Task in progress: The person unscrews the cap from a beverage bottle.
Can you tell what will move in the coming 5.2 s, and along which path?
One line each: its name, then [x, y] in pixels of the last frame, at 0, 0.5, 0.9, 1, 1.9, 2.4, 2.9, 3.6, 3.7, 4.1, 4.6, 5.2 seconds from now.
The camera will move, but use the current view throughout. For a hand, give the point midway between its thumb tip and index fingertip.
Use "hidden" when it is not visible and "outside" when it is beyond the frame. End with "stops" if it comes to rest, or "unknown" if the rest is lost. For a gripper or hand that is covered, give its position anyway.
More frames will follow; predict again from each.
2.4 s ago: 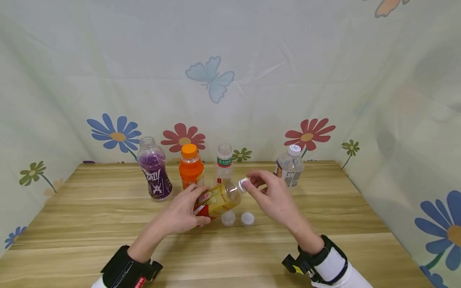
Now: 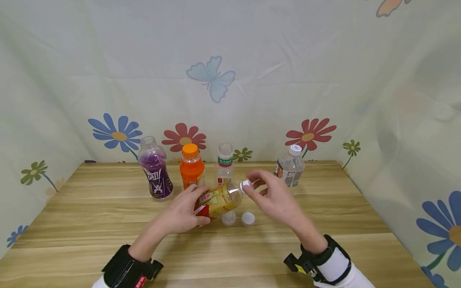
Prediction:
tea bottle with yellow and red label: [218, 200] [217, 201] [217, 200] [217, 199] [218, 197] [217, 197] [217, 197] [218, 197] [219, 197] [222, 196] [226, 196] [232, 195]
small white tea bottle cap: [246, 186] [248, 186] [253, 184] [255, 184] [260, 209] [259, 216] [256, 217] stops
left hand: [215, 202] [215, 202] [214, 201] [214, 200] [214, 197] [214, 197] [214, 198] [216, 199] [217, 199] [221, 199] [225, 200] [224, 195]
right hand: [247, 182] [250, 184] [254, 182] [255, 182] [263, 207] [264, 214] [259, 217] [251, 206] [248, 202] [235, 194] [233, 190] [239, 187]

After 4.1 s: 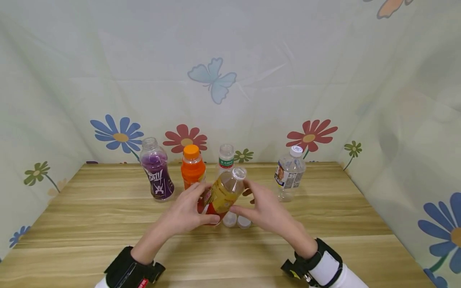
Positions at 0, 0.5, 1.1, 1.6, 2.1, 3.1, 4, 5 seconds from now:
tea bottle with yellow and red label: [223, 197] [227, 197] [233, 195] [244, 188] [253, 182] [252, 179] stops
left hand: [222, 200] [226, 201] [225, 196] [215, 184] [201, 172] [198, 173] stops
right hand: [236, 195] [234, 191] [240, 187] [248, 180] [258, 174] [260, 171] [262, 164] [253, 173]

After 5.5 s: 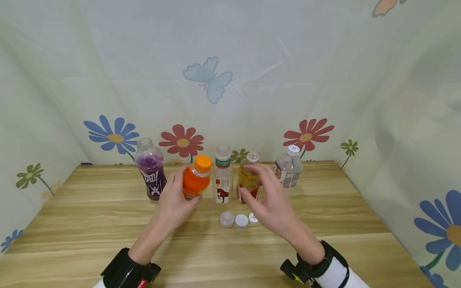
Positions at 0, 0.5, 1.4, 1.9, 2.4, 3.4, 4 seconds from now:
orange drink bottle: [195, 180] [206, 190] [216, 199] [217, 198] stops
orange bottle cap: [203, 163] [223, 176] [237, 188] [241, 189] [244, 187] [251, 190] hidden
left hand: [200, 181] [208, 190] [218, 198] [219, 196] [218, 200] stops
right hand: [245, 178] [239, 187] [237, 185] [241, 186] [243, 183] [246, 190] [249, 191]

